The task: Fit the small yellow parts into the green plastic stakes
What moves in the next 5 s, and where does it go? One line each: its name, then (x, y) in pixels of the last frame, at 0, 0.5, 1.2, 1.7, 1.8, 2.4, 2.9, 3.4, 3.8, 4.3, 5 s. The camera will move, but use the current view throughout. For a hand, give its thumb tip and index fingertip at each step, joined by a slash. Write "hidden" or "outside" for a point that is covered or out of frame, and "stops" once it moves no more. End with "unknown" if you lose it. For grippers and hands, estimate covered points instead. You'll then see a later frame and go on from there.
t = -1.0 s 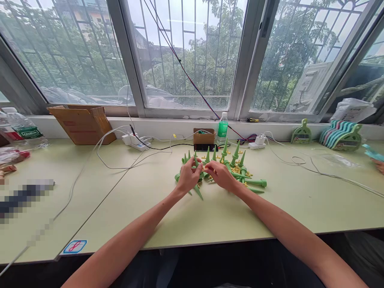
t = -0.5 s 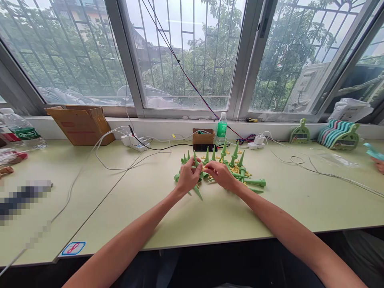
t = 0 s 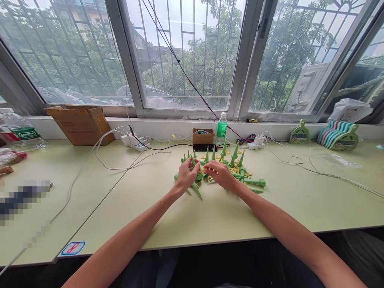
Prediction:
right hand: (204, 171)/(203, 171) (204, 172)/(204, 172) (204, 170)/(205, 172) (203, 174)/(202, 170) (203, 173)/(202, 171) (204, 172)/(207, 177) (203, 172)/(203, 170) (204, 172)/(203, 172) (204, 172)/(204, 173) (205, 171)/(210, 177) (205, 171)/(204, 173)

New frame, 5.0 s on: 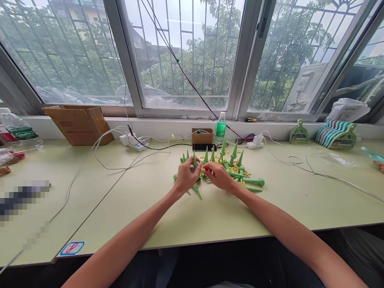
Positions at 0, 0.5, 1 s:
right hand: (204, 171)/(203, 172) (204, 171)/(208, 177) (204, 171)/(211, 178)

